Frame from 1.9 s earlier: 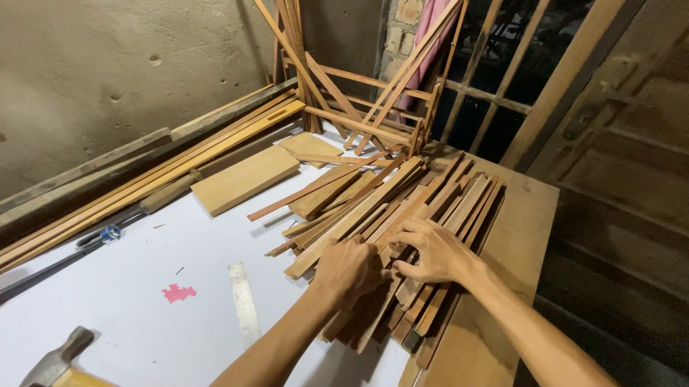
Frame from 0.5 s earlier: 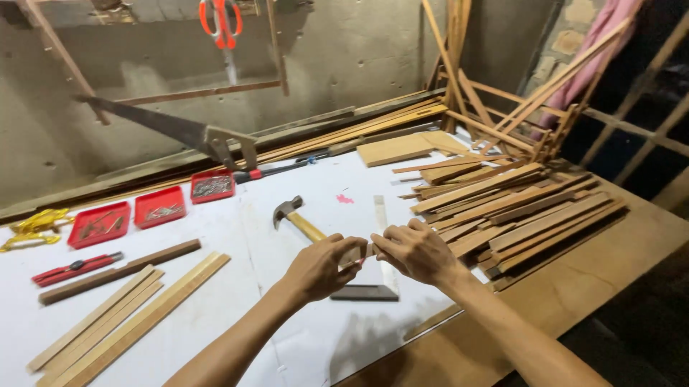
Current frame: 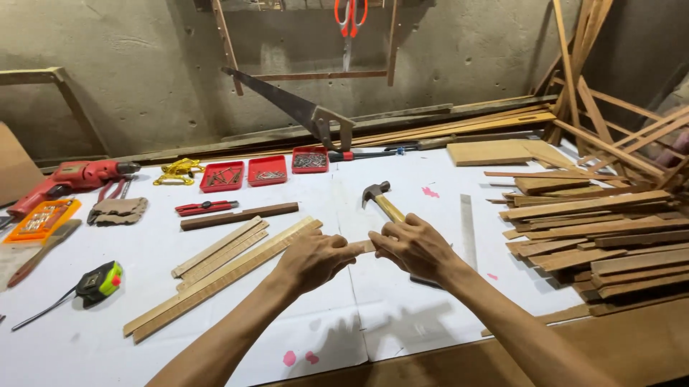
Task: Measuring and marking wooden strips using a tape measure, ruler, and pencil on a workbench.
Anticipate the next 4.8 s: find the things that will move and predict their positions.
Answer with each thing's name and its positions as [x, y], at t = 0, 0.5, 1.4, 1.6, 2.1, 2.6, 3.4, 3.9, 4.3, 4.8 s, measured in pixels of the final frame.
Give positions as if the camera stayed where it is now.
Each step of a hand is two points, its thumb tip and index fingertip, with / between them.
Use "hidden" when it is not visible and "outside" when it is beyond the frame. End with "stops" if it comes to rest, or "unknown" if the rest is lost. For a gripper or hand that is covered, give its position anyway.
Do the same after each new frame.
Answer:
short light wooden strip: [364, 246] [322, 258] [284, 280] [292, 283] [310, 267] [325, 269] [336, 262] stops
left hand: [354, 258]/[360, 252] [312, 272]/[302, 268] [274, 301]/[275, 300] [285, 301]/[283, 296] [308, 280]/[305, 273] [327, 287]/[317, 273] [338, 285]/[336, 273] [385, 279]/[381, 271] [431, 257]/[429, 254] [444, 258]/[435, 256]
right hand: [378, 253]/[373, 234] [335, 255]/[323, 244] [290, 290]/[278, 262] [299, 301]/[289, 257] [317, 299]/[312, 259] [331, 292]/[330, 259] [351, 294]/[350, 263] [427, 271]/[422, 254] [458, 254]/[454, 244] [462, 255]/[465, 249]

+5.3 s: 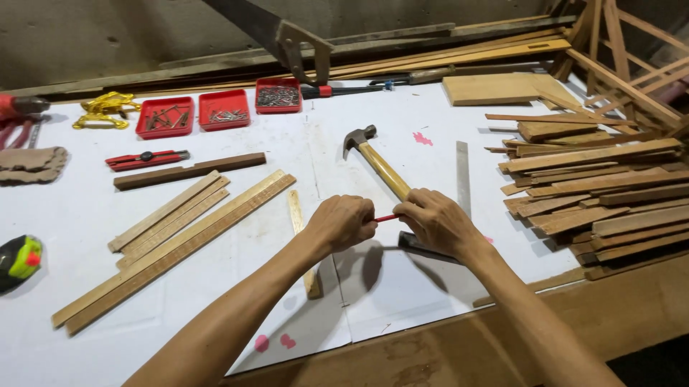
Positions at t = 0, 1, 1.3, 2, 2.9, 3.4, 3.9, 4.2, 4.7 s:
red pencil: [384, 218] [223, 269] [199, 273] stops
black and neon green tape measure: [17, 261] [17, 261] [17, 261] [16, 261] [19, 270] [60, 237] [129, 218] [142, 215] [139, 214]
left hand: [369, 224]/[362, 227] [210, 276]/[205, 279] [175, 289]/[170, 270] [46, 274]/[3, 235] [39, 286]/[18, 251] [70, 241]/[85, 224] [138, 213]/[144, 219] [150, 206]/[151, 223] [148, 203]/[149, 219]
right hand: [401, 217]/[400, 212] [249, 262]/[248, 254] [205, 262]/[194, 240] [46, 255]/[22, 236] [58, 259]/[57, 248] [138, 193]/[151, 191] [225, 163]/[240, 168] [229, 167]/[242, 168] [230, 168]/[244, 170]

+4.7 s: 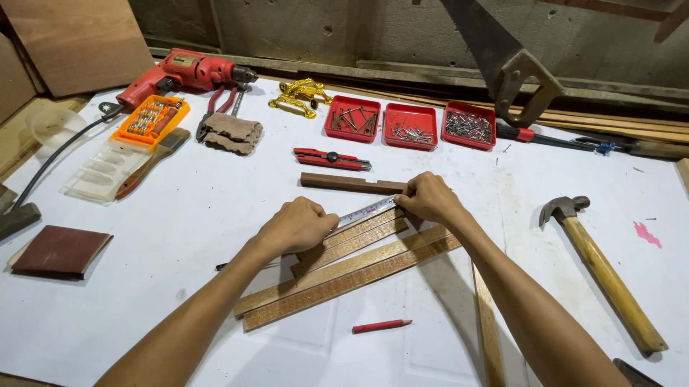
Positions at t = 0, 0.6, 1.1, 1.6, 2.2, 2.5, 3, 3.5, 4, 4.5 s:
short light wooden strip: [488, 328] [488, 328] [488, 328] [488, 328] [488, 328] [487, 328] [442, 311] [466, 308] [455, 301] [447, 302]
black and neon green tape measure: [319, 229] [316, 228] [317, 228] [334, 240] [379, 293] [378, 310] [385, 310] [418, 307] [406, 291] [404, 285]
left hand: [333, 223]/[323, 236] [330, 222]/[320, 234] [329, 224]/[323, 235] [350, 242]/[343, 249] [416, 279]/[395, 297] [411, 287]/[393, 313] [424, 291]/[411, 310] [455, 299]/[433, 313] [444, 281]/[414, 291] [442, 276]/[412, 284]
right hand: [397, 200]/[409, 205] [395, 198]/[404, 201] [404, 197]/[406, 198] [434, 196]/[432, 199] [493, 239]/[486, 232] [491, 307]/[461, 287] [472, 306]/[468, 290] [522, 304]/[507, 270] [514, 292]/[509, 280] [482, 300]/[479, 289]

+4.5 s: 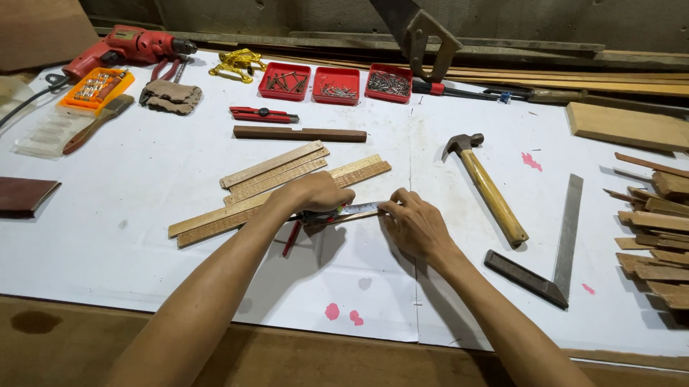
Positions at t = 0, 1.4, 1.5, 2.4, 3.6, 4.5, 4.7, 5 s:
short light wooden strip: [351, 218] [341, 222] [342, 221] [355, 206] [365, 204] stops
red pencil: [292, 239] [292, 239] [292, 239] [292, 239] [296, 243] [340, 213] [388, 209] [399, 196]
black and neon green tape measure: [320, 211] [307, 208] [306, 207] [320, 189] [315, 195] [315, 195] [321, 193] [332, 193]
left hand: [348, 199]/[328, 211] [317, 229]/[311, 201] [310, 223]/[307, 200] [319, 205]/[322, 182] [282, 224]/[282, 221] [302, 216]/[292, 215] [332, 209]/[319, 203] [349, 208]/[344, 196]
right hand: [384, 218]/[383, 211] [381, 224]/[380, 207] [382, 223]/[380, 206] [398, 204]/[396, 195] [316, 228]/[299, 220] [364, 224]/[353, 212] [390, 211]/[388, 206] [394, 204]/[396, 196]

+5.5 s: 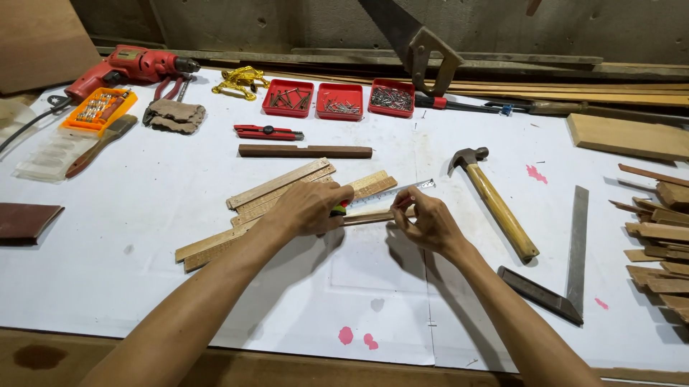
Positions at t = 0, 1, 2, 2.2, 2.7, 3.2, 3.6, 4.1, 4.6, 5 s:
red pencil: [405, 204] [344, 173] [399, 180] [429, 192] [453, 196] [419, 197] [415, 204] [421, 202] [404, 199] [407, 203]
black and neon green tape measure: [337, 206] [247, 196] [291, 203] [324, 212] [345, 218] [342, 217] [342, 215] [342, 217] [335, 207] [346, 208]
left hand: [339, 222]/[343, 203] [245, 204]/[251, 197] [290, 214]/[295, 202] [321, 224]/[326, 213] [343, 231]/[347, 220] [336, 233]/[341, 221] [340, 232]/[342, 221] [339, 229]/[339, 222] [354, 218]/[334, 211] [359, 203]/[341, 211]
right hand: [394, 212]/[396, 204] [340, 181]/[335, 169] [397, 188]/[392, 176] [429, 198]/[420, 181] [443, 196]/[438, 187] [405, 201]/[404, 205] [405, 206]/[404, 212] [407, 203]/[404, 204] [395, 211]/[392, 204] [396, 211]/[395, 207]

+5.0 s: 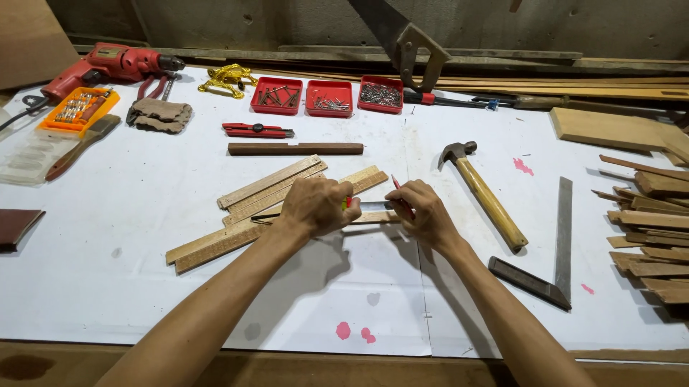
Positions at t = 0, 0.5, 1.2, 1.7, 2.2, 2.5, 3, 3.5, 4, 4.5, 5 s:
red pencil: [402, 198] [322, 220] hidden hidden hidden [296, 236] stops
black and neon green tape measure: [342, 204] [280, 218] [170, 176] [170, 162] [169, 159] [169, 164] [169, 164] [169, 164] hidden hidden hidden
metal try square with black handle: [563, 256] [563, 256] [563, 256] [563, 256] [563, 256] [563, 256] [563, 256] [563, 256] [563, 256] [568, 262] [592, 254]
left hand: [354, 199]/[337, 207] [300, 205]/[285, 216] [181, 172]/[177, 161] [176, 158]/[172, 146] [183, 172]/[172, 158] [190, 186]/[178, 157] [283, 222]/[285, 206] [437, 260]/[442, 241] [527, 292]/[534, 263] [526, 301]/[525, 285] [534, 303]/[533, 285]
right hand: [391, 206]/[390, 202] [311, 239]/[314, 226] [202, 203]/[180, 157] [200, 178]/[188, 153] [198, 181]/[187, 149] [221, 181]/[209, 149] [329, 209]/[330, 191] [515, 277]/[514, 257] [557, 317]/[557, 276] [546, 315]/[545, 276] [579, 279]/[619, 248]

